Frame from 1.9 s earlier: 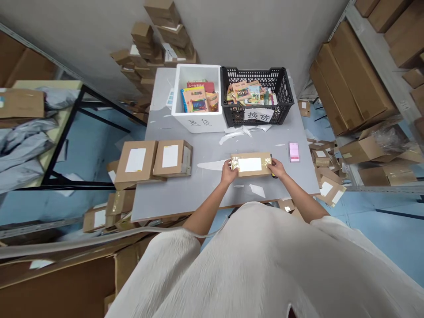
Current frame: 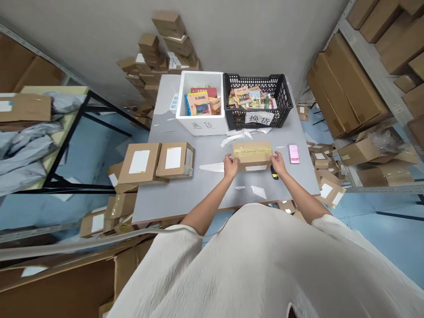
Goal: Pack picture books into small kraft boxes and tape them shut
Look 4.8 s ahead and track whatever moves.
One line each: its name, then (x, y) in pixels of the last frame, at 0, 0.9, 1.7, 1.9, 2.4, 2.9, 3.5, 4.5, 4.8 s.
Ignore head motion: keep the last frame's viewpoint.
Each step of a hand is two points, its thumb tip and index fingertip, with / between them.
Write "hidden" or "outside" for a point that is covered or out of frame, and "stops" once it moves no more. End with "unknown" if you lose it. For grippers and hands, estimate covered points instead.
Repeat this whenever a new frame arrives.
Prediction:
small taped kraft box with white labels: (252, 155) (246, 159) (225, 159) (234, 156) (252, 154) (243, 156) (250, 163) (251, 162) (256, 160)
black and yellow utility knife: (274, 172) (274, 172) (274, 172) (274, 172) (274, 172) (274, 172) (274, 172) (277, 163) (292, 159)
left hand: (236, 157)/(231, 154) (247, 167)/(249, 161) (214, 166)/(215, 158) (223, 164)/(224, 155) (247, 162)/(249, 153) (229, 162)/(226, 152) (235, 172)/(232, 159) (243, 172)/(244, 167) (248, 170)/(249, 164)
right hand: (270, 155)/(273, 151) (263, 160)/(263, 154) (234, 163)/(236, 155) (243, 161)/(244, 153) (265, 157)/(266, 148) (256, 163)/(258, 160) (267, 166)/(267, 164) (274, 173)/(277, 169) (288, 164)/(288, 162)

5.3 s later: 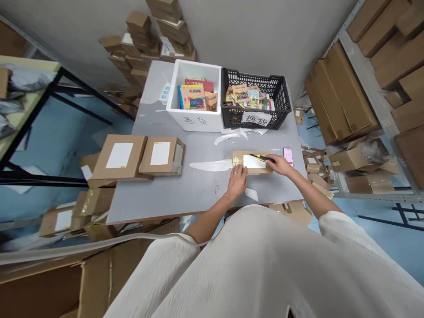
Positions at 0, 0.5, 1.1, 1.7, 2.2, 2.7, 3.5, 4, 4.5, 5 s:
black and yellow utility knife: (264, 158) (240, 165) (235, 166) (238, 167) (240, 165) (241, 165) (263, 164) (287, 164) (298, 164) (298, 168)
left hand: (245, 180)/(249, 167) (244, 182)/(249, 168) (244, 182)/(248, 168) (243, 181)/(247, 169) (243, 181)/(246, 167) (243, 181)/(246, 166) (243, 179)/(246, 165) (246, 176)/(245, 165) (257, 174)/(258, 164) (260, 176)/(261, 166)
right hand: (264, 161)/(263, 160) (250, 164)/(249, 164) (250, 163)/(250, 163) (250, 164)/(250, 164) (251, 164)/(251, 164) (251, 163)/(252, 163) (269, 162)/(268, 163) (284, 165)/(282, 166) (288, 166)/(285, 167) (284, 170)/(282, 170)

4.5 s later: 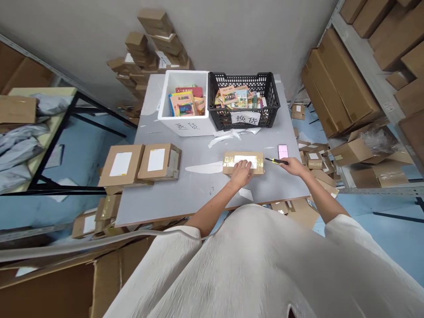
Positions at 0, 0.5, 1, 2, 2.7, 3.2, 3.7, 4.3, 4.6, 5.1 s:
small taped kraft box with white labels: (243, 163) (243, 163) (240, 165) (235, 164) (235, 164) (236, 167) stops
black and yellow utility knife: (277, 161) (275, 166) (273, 165) (267, 169) (267, 164) (266, 170) (264, 170) (272, 161) (262, 161) (248, 158)
left hand: (249, 174)/(250, 164) (254, 175)/(254, 165) (250, 177)/(250, 166) (245, 177)/(246, 164) (243, 166)/(246, 156) (245, 168)/(250, 159) (247, 169)/(249, 156) (246, 168)/(247, 156) (247, 174)/(245, 160) (235, 176)/(234, 167)
right hand: (280, 164)/(278, 164) (277, 168)/(275, 168) (275, 167)/(274, 167) (262, 170)/(267, 173) (269, 166)/(269, 168) (267, 173)/(263, 167) (266, 174)/(263, 168) (273, 166)/(271, 159) (262, 165)/(261, 159) (249, 162)/(249, 158)

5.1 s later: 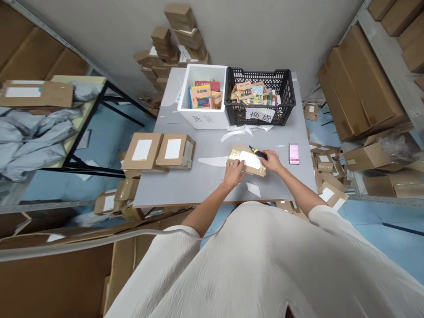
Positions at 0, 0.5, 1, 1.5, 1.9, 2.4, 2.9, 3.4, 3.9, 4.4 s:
black and yellow utility knife: (259, 154) (264, 160) (269, 154) (272, 162) (279, 162) (278, 160) (278, 162) (277, 170) (280, 166) (276, 165)
left hand: (245, 171)/(245, 162) (248, 160)/(247, 154) (255, 173)/(261, 155) (252, 170)/(260, 157) (257, 172)/(260, 159) (257, 171)/(261, 161) (258, 171)/(261, 161) (258, 170)/(261, 160) (256, 160)/(261, 148) (258, 158)/(260, 148)
right hand: (260, 158)/(260, 154) (263, 164)/(264, 161) (266, 157)/(268, 155) (267, 163)/(271, 163) (278, 160)/(280, 165) (278, 161)/(278, 163) (280, 162)/(278, 167) (280, 168)/(282, 174) (280, 167)/(277, 164) (278, 168)/(275, 162)

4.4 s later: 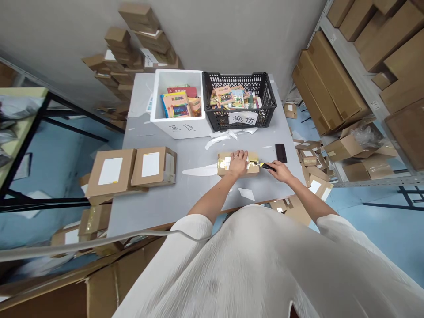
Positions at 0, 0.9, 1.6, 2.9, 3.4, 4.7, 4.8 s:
small taped kraft box with white labels: (238, 163) (239, 166) (239, 165) (247, 158) (248, 170) (245, 162) (245, 162)
black and yellow utility knife: (266, 166) (270, 163) (270, 157) (269, 166) (271, 159) (247, 161) (246, 161)
left hand: (247, 162)/(248, 151) (247, 170)/(245, 158) (233, 177)/(224, 164) (240, 172)/(227, 162) (231, 171)/(221, 160) (233, 171)/(237, 167) (233, 171)/(238, 167)
right hand: (268, 169)/(264, 163) (272, 168)/(271, 162) (271, 160)/(271, 158) (265, 160)/(269, 163) (269, 159)/(271, 159) (246, 162)/(246, 164) (244, 161)/(245, 164)

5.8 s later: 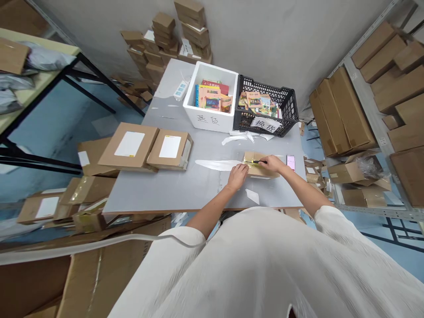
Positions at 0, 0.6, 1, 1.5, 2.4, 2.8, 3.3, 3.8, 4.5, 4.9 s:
small taped kraft box with white labels: (260, 164) (259, 164) (259, 164) (261, 165) (259, 164) (258, 163) (251, 165) stops
black and yellow utility knife: (259, 163) (257, 162) (264, 163) (282, 165) (297, 163) (292, 166) (280, 168) (273, 166) (279, 174) (282, 174)
left hand: (247, 171)/(252, 168) (247, 171)/(251, 169) (246, 171)/(249, 169) (245, 171)/(249, 169) (266, 176)/(267, 166) (264, 176)/(266, 166) (256, 178)/(260, 167) stops
right hand: (259, 162)/(259, 167) (256, 163)/(258, 168) (265, 164)/(266, 168) (282, 166)/(283, 168) (299, 163)/(299, 168) (293, 168)/(293, 170) (284, 170)/(281, 168) (279, 165)/(276, 166) (281, 174)/(281, 178) (283, 176)/(283, 178)

